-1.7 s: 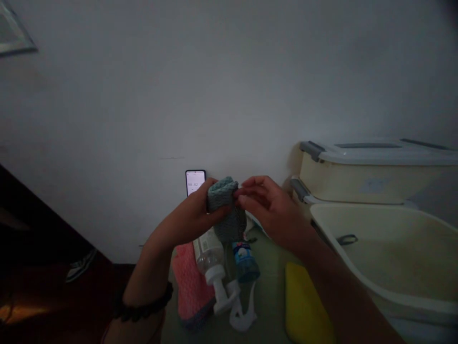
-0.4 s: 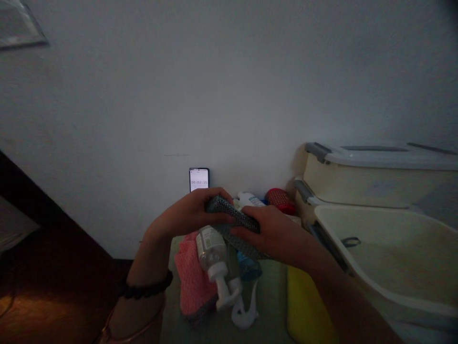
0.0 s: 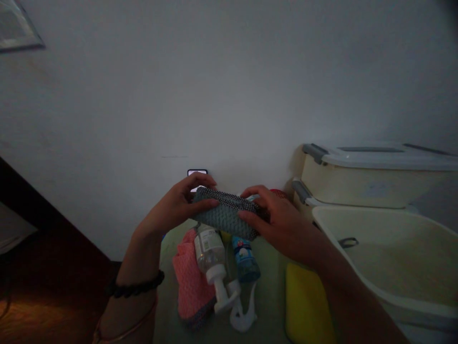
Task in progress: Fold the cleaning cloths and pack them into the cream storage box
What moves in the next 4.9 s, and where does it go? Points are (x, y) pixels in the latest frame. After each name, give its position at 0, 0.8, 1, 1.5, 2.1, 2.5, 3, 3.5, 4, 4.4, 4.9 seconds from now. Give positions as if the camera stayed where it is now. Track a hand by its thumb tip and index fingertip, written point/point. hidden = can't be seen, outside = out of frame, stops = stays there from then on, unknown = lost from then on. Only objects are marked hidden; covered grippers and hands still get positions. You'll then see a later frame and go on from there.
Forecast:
green cleaning cloth with checkered trim: (225, 212) (226, 210) (225, 207) (225, 208) (221, 211) (223, 210) (227, 220) (229, 223) (240, 189) (229, 199) (225, 197)
left hand: (219, 202)/(214, 188) (223, 203)/(219, 194) (221, 201)/(219, 187) (222, 200)/(221, 195) (222, 197)/(219, 197) (222, 197)/(222, 195) (225, 208)/(227, 206) (224, 211)/(229, 204) (240, 189)/(232, 191) (227, 184)/(226, 182) (215, 188)/(218, 182)
right hand: (241, 213)/(239, 201) (246, 213)/(251, 209) (249, 207)/(251, 194) (252, 206)/(243, 199) (252, 203)/(242, 195) (255, 201)/(245, 193) (251, 205)/(251, 204) (254, 199)/(251, 183) (244, 189)/(239, 196) (236, 197)/(234, 198) (251, 183)/(249, 188)

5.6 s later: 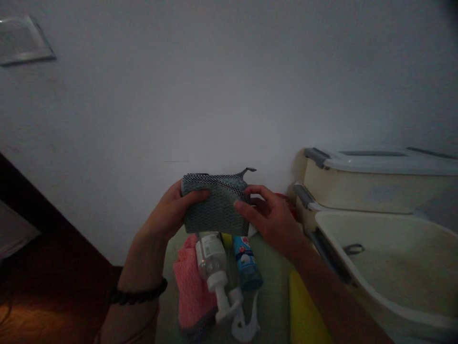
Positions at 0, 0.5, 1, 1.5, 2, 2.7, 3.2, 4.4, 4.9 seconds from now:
green cleaning cloth with checkered trim: (217, 204) (226, 218) (227, 215) (227, 213) (228, 222) (229, 222) (228, 211) (232, 213) (242, 211)
left hand: (211, 193)/(209, 187) (217, 212)/(215, 206) (215, 209)/(214, 206) (212, 208)/(212, 207) (218, 211)/(215, 205) (219, 214)/(215, 210) (214, 210)/(207, 210) (213, 198)/(207, 191) (225, 204)/(219, 200)
right hand: (236, 205)/(241, 198) (243, 205)/(245, 200) (244, 203)/(243, 194) (243, 207)/(243, 202) (245, 198)/(241, 204) (248, 201)/(244, 202) (246, 207)/(244, 192) (255, 202)/(255, 184) (260, 198)/(267, 193)

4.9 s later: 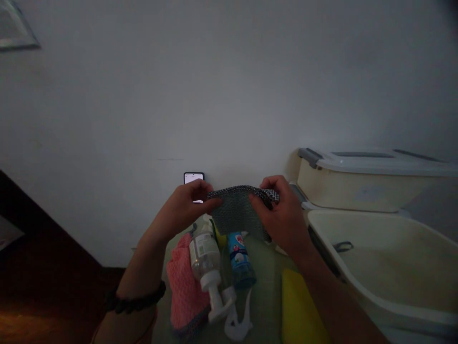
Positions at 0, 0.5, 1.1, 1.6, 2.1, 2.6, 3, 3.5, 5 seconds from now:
green cleaning cloth with checkered trim: (237, 209) (238, 200) (229, 207) (221, 204) (232, 238) (228, 213) (227, 205) (221, 194) (221, 202)
left hand: (220, 203)/(215, 198) (236, 207)/(231, 199) (218, 186)/(220, 187) (219, 193)/(217, 189) (236, 225)/(233, 215) (212, 181)/(208, 181) (214, 194)/(212, 181) (200, 186)/(200, 178) (178, 187)/(186, 188)
right hand: (255, 197)/(262, 192) (243, 204)/(248, 197) (243, 197)/(247, 186) (263, 195)/(270, 170) (241, 218)/(238, 214) (239, 207)/(237, 197) (243, 201)/(236, 189) (249, 202)/(239, 187) (248, 198)/(245, 176)

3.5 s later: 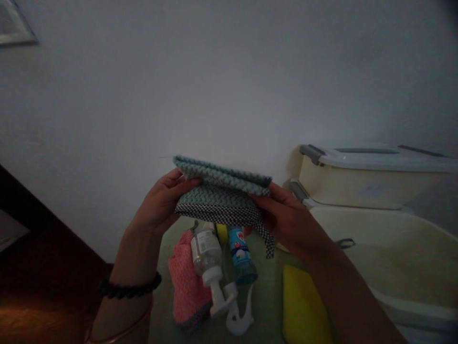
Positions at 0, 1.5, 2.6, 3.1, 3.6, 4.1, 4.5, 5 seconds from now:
green cleaning cloth with checkered trim: (221, 191) (221, 199) (220, 187) (232, 192) (231, 194) (231, 200) (231, 206) (336, 224)
left hand: (201, 184)/(200, 175) (178, 184)/(186, 185) (210, 183)/(210, 182) (226, 174)/(231, 180) (237, 187)/(236, 178) (240, 185)/(235, 174) (244, 186)/(239, 181) (350, 218)/(324, 195)
right hand: (249, 199)/(240, 184) (249, 195)/(245, 173) (234, 205)/(231, 194) (251, 219)/(232, 210) (248, 205)/(248, 194) (250, 207)/(244, 209) (253, 217)/(256, 221) (336, 234)/(332, 209)

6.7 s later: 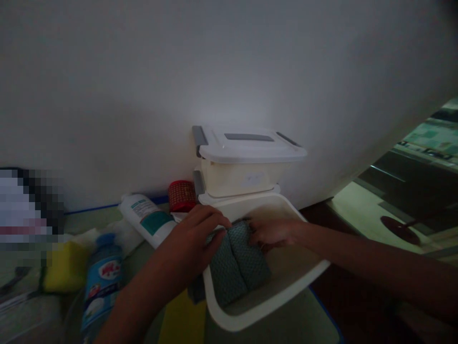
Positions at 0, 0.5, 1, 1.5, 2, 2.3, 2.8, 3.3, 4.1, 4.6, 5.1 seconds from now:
green cleaning cloth with checkered trim: (248, 254) (247, 256) (248, 262) (246, 260) (236, 266) stops
small yellow sponge with green scouring side: (65, 268) (65, 268) (65, 268) (65, 268) (65, 268) (65, 268) (65, 268) (65, 268) (89, 256) (95, 261) (109, 255)
left hand: (222, 233)/(230, 231) (223, 234)/(230, 234) (224, 234)/(231, 235) (212, 226)/(217, 219) (196, 227)/(202, 214) (61, 320)/(103, 282) outside (10, 307)/(40, 287) (93, 271)/(94, 241) (101, 280)/(102, 235) (111, 275)/(118, 232)
right hand: (249, 247)/(237, 248) (248, 258)/(266, 269) (256, 270)/(231, 234) (252, 275)/(232, 239) (244, 251)/(239, 236) (196, 267)/(198, 265) outside/(37, 328) outside/(73, 335) (111, 303)/(103, 284) (122, 291)/(124, 259) (126, 276)/(124, 253)

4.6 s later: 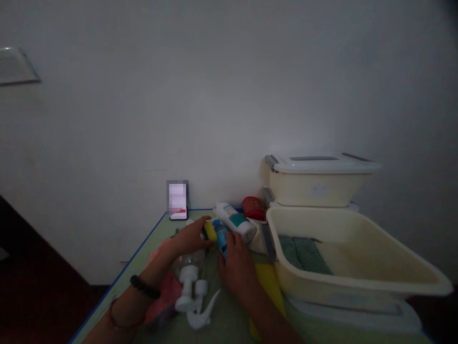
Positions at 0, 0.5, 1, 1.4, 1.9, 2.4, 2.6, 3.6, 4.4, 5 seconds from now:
small yellow sponge with green scouring side: (209, 231) (219, 227) (225, 231) (224, 226) (224, 225) (224, 225) (220, 223) (224, 222) (200, 206) (218, 221)
left hand: (212, 243)/(212, 218) (219, 239)/(224, 214) (224, 245)/(229, 217) (222, 238)/(231, 215) (219, 232)/(231, 215) (222, 238)/(226, 210) (220, 234)/(223, 207) (222, 235)/(222, 209) (206, 218)/(200, 197) (205, 221)/(207, 224)
right hand: (224, 253)/(223, 234) (228, 241)/(225, 229) (229, 234)/(229, 228) (230, 234)/(226, 230) (229, 234)/(227, 237) (231, 233)/(227, 233) (230, 233)/(227, 228) (228, 232)/(225, 234) (225, 248)/(221, 238) (225, 246)/(221, 244)

